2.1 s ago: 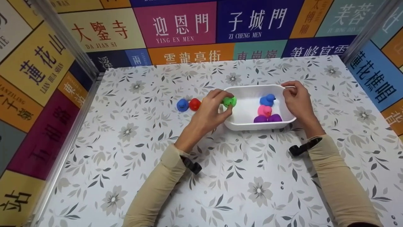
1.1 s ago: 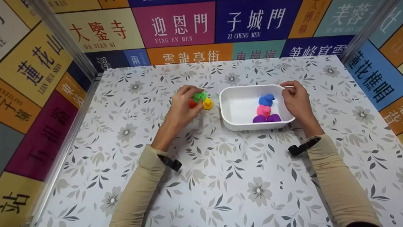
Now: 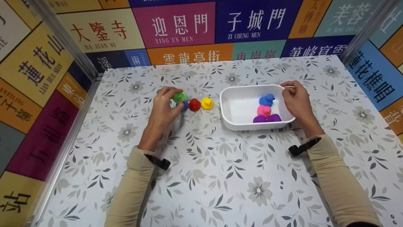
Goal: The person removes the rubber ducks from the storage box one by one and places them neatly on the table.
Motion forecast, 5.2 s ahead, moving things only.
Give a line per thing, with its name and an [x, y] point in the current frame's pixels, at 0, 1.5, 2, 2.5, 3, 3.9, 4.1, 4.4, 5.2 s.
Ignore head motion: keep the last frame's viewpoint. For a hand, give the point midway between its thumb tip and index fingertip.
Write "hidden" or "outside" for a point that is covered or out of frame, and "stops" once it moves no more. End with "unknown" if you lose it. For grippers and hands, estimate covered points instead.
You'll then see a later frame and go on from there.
green rubber duck: [179, 98] [169, 105] stops
left hand: [186, 94] [177, 102] [177, 103] [180, 97] [189, 93] [217, 92] [226, 92] [237, 94] [254, 98]

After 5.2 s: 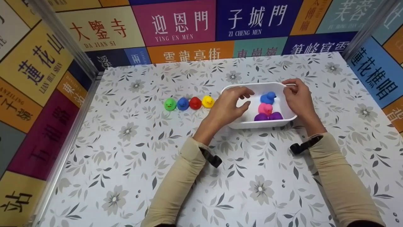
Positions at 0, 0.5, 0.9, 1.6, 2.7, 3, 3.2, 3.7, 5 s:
purple rubber duck: [261, 117] [261, 117] [261, 117] [261, 117] [258, 114] [257, 114] [258, 114] [257, 110] [240, 105]
left hand: [255, 96] [263, 106] [270, 112] [270, 116] [267, 114] [267, 112] [267, 110] [266, 109] [250, 102]

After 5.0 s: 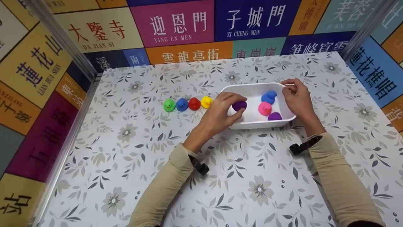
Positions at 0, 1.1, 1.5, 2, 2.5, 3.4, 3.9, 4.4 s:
purple rubber duck: [239, 105] [214, 106] [211, 110] [209, 115] stops
left hand: [248, 102] [223, 102] [221, 108] [217, 113] [216, 113] [219, 107] [232, 104] [249, 100]

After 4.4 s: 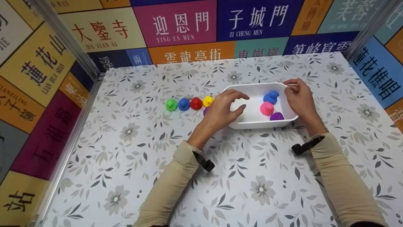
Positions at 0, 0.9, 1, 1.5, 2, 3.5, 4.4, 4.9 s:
pink rubber duck: [267, 108] [267, 108] [267, 108] [267, 108] [268, 109] [271, 102] [256, 100] [245, 103]
left hand: [251, 100] [272, 103] [274, 103] [281, 102] [278, 107] [278, 103] [265, 98] [254, 100]

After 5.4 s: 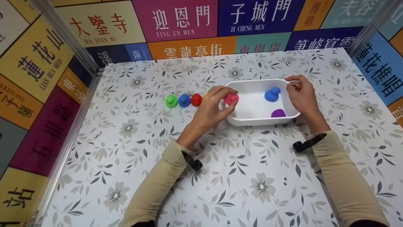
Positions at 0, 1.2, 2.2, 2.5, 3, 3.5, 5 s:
pink rubber duck: [232, 99] [203, 103] [197, 111] stops
left hand: [240, 95] [212, 99] [205, 108] [204, 110] [205, 108] [207, 103] [241, 96]

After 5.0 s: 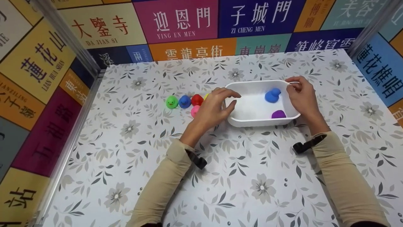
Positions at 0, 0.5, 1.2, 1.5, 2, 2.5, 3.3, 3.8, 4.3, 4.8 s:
purple rubber duck: [279, 114] [279, 114] [279, 114] [279, 114] [279, 114] [281, 115] [278, 113] [278, 113] [275, 108] [267, 100]
left hand: [241, 97] [261, 98] [278, 104] [284, 107] [287, 110] [287, 110] [284, 111] [283, 110] [281, 104] [273, 99]

